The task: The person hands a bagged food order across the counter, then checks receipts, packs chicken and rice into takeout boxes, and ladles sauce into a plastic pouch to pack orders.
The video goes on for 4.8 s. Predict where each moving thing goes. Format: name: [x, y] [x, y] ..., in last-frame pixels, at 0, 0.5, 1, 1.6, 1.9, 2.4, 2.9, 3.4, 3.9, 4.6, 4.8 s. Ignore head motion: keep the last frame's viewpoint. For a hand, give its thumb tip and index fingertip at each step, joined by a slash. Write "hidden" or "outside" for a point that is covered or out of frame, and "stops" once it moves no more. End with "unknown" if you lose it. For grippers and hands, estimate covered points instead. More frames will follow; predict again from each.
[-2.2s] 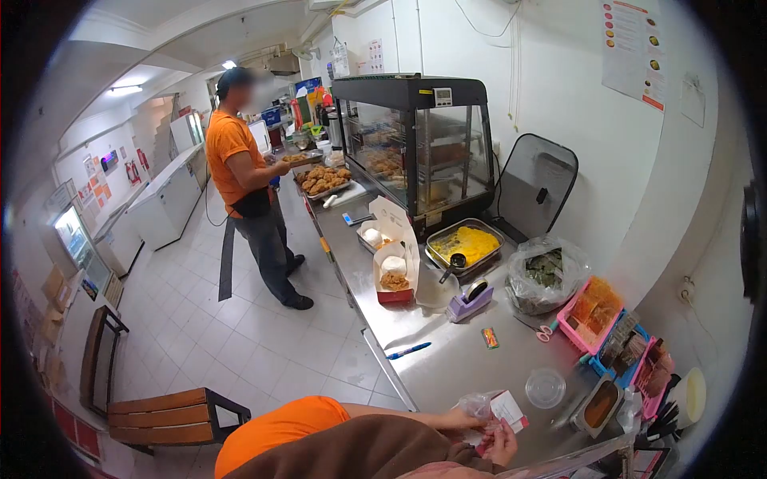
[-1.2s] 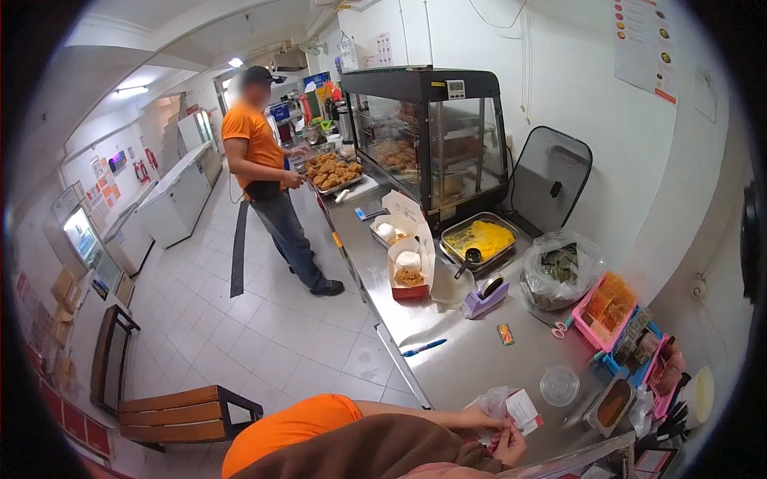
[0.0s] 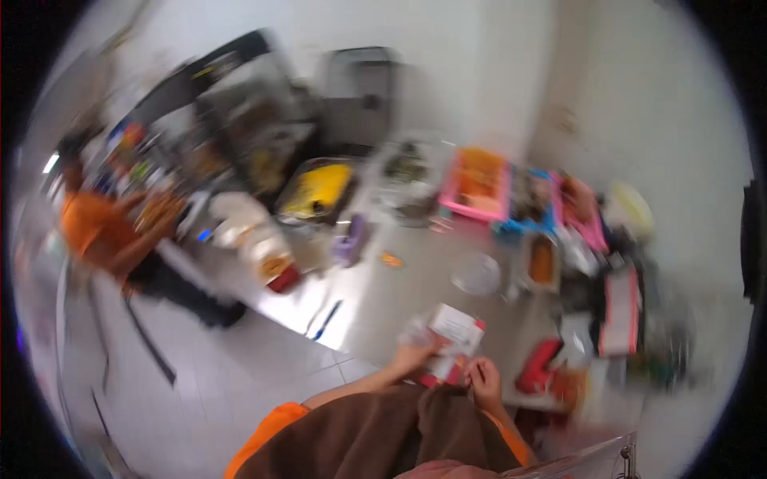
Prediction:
red and white food box in a clear plastic bag: [449, 344] [447, 345] [451, 341] [451, 339] [455, 333] [459, 327] [460, 326] [460, 328] [451, 471] outside outside
left hand: [441, 342]/[437, 342] [439, 342]/[440, 337] [440, 334]/[445, 332] [441, 332]/[446, 327] [446, 327]/[449, 323] [448, 323]/[451, 319] [450, 321]/[451, 317] [457, 326]/[455, 319] [467, 461]/[475, 454] unknown
right hand: [472, 366]/[470, 369] [550, 376]/[548, 380] [541, 400]/[548, 401] [544, 388]/[562, 387] [536, 406]/[555, 408] [579, 295]/[596, 278] [594, 287]/[614, 274] [568, 376]/[593, 370] outside unknown

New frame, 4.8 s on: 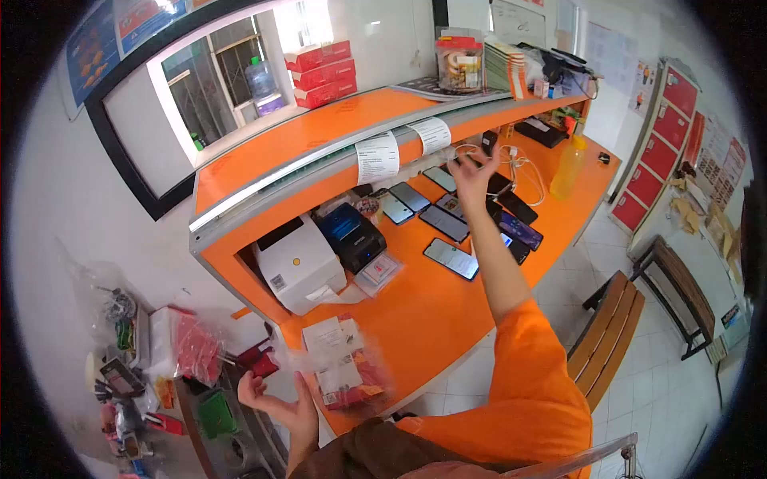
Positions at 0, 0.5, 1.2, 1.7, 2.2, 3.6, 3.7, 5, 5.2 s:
long printed order receipt: [431, 134] [426, 159] [354, 367] [347, 367] [345, 366] hidden hidden hidden hidden
left hand: [287, 376]/[250, 374] [376, 393]/[352, 360] unknown
right hand: [451, 162]/[495, 145] [448, 163]/[482, 144] [338, 333]/[336, 303] [354, 334]/[346, 311] [386, 366]/[384, 336] outside outside unknown

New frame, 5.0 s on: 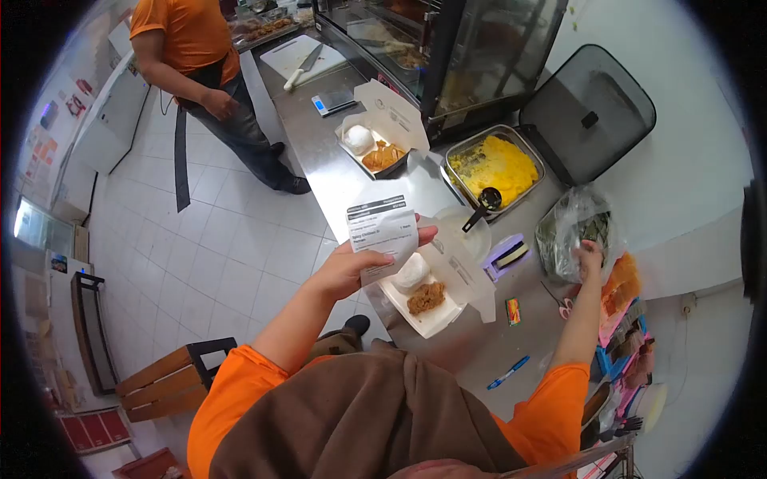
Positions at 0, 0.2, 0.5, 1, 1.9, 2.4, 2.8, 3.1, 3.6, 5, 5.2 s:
red and cream takeout box of chicken and rice: [423, 292] [423, 292] [423, 292] [423, 292] [477, 355] stops
short printed order receipt: [383, 236] [362, 232] [332, 227] [316, 222] [458, 315] [518, 351] [519, 349] [491, 354] [384, 350] [483, 414] [481, 414]
blue pen: [508, 372] [508, 372] [508, 372] [508, 372] [508, 372] [508, 372] [508, 372] [508, 372] [508, 372] [491, 454] [474, 438]
small green leaf-wrapped packet: hidden hidden [602, 242] [390, 285] [462, 352] stops
small pouch of brown sauce: hidden hidden hidden hidden hidden hidden [629, 342] [628, 366] [461, 343] [479, 342] [479, 342]
left hand: [391, 264]/[414, 215] [370, 238]/[400, 212] [307, 185]/[373, 202] [299, 178]/[363, 204] [452, 266]/[480, 301] [503, 316]/[509, 319] [500, 320]/[502, 318] [471, 346]/[477, 315] [370, 342]/[395, 309] [457, 420]/[484, 404] [458, 419]/[483, 398]
right hand: [578, 247]/[581, 241] [581, 244]/[584, 238] [619, 238]/[623, 236] [409, 303]/[408, 294] [526, 383]/[523, 386] [622, 360]/[625, 358] [628, 354]/[627, 354] [638, 374]/[640, 366] [474, 352]/[472, 348] [492, 461]/[497, 453] [481, 434]/[480, 429]

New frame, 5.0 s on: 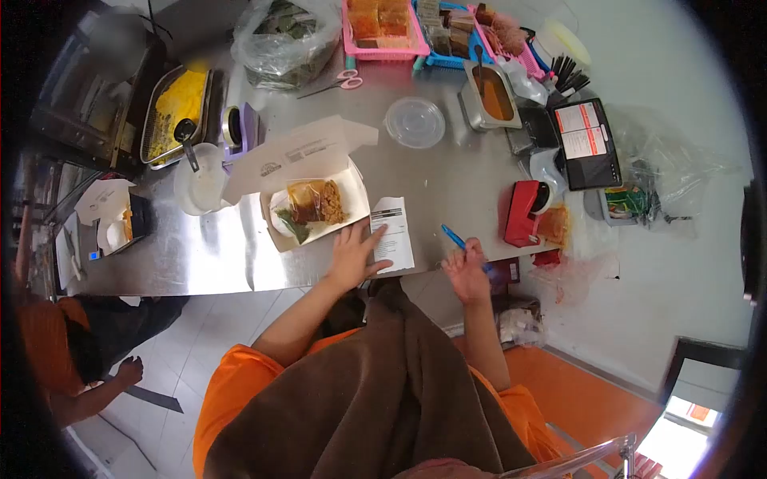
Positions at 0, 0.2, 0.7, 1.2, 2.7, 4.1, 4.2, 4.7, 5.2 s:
short printed order receipt: [391, 235] [389, 235] [386, 231] [387, 229] [387, 228] [379, 249] stops
blue pen: [464, 245] [428, 256] [406, 255] [426, 254] [405, 273] [386, 250] stops
left hand: [389, 265]/[383, 226] [387, 265]/[374, 225] [386, 266]/[373, 222] [387, 266]/[373, 223] [384, 265]/[372, 223] [261, 227]/[261, 211] [265, 227]/[259, 206] [300, 248]/[271, 208] [269, 193]/[270, 192]
right hand: [471, 251]/[463, 241] [421, 248]/[416, 245] [393, 248]/[394, 243] [412, 242]/[414, 239] [392, 265]/[397, 260] [350, 174]/[345, 159] [351, 174]/[338, 154] [355, 217]/[348, 168] [327, 179]/[322, 164]

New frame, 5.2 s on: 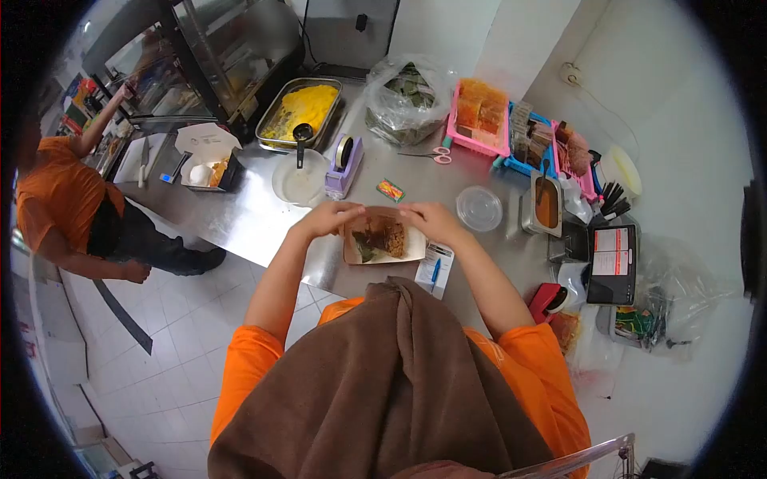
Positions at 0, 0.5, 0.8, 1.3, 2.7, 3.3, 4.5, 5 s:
red and cream takeout box of chicken and rice: [383, 237] [378, 234] [384, 237] [383, 238] [394, 253] [392, 258] [397, 250] [397, 250]
short printed order receipt: [434, 269] [434, 269] [434, 269] [434, 269] [445, 258] [396, 265] [425, 276] [408, 265]
left hand: [361, 210]/[358, 212] [337, 213]/[327, 200] [339, 239]/[342, 225] [357, 261]/[346, 223] [393, 295]/[400, 248] [397, 298]/[393, 244] [395, 291]/[402, 264] [391, 288]/[397, 250]
right hand: [405, 219]/[404, 209] [414, 230]/[408, 213] [427, 236]/[426, 217] [408, 256]/[419, 221] [459, 248]/[473, 234] [413, 247]/[420, 238] [546, 326]/[559, 327] [535, 341]/[550, 347]

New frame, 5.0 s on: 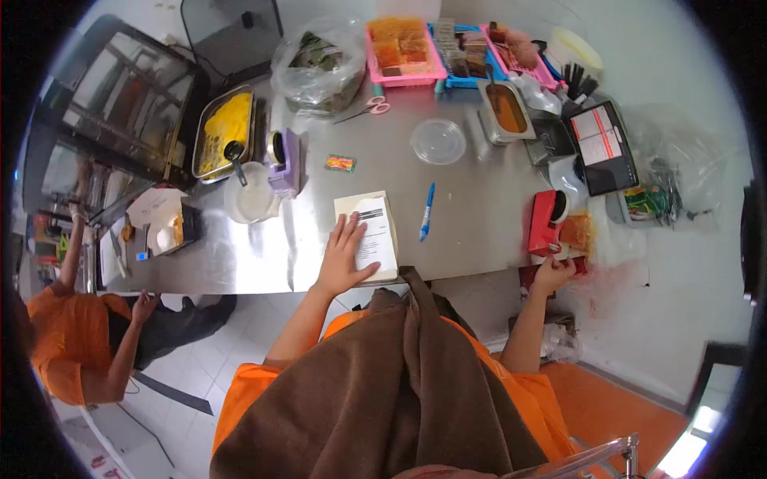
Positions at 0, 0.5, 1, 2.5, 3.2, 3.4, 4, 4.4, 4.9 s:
short printed order receipt: [374, 238] [372, 239] [373, 236] [388, 195] stops
empty clear plastic carrier bag: hidden hidden hidden [610, 245] [640, 265] [633, 240] [517, 273] [443, 262] [388, 256]
strip of clear tape: [560, 255] [378, 201] [371, 199] hidden hidden hidden hidden hidden hidden
left hand: [376, 264]/[364, 224] [371, 265]/[360, 225] [372, 267]/[359, 226] [576, 233]/[589, 221] [623, 271]/[614, 262] [623, 246]/[620, 249] [446, 283]/[471, 264] [330, 306]/[341, 299] [419, 294]/[405, 284]
right hand: [550, 257]/[568, 257] [383, 237]/[380, 206] [393, 234]/[396, 207] [625, 250]/[624, 245] [665, 271]/[661, 272] [638, 260]/[637, 259] [561, 252]/[562, 246] [514, 246]/[474, 254] [399, 258]/[404, 276]

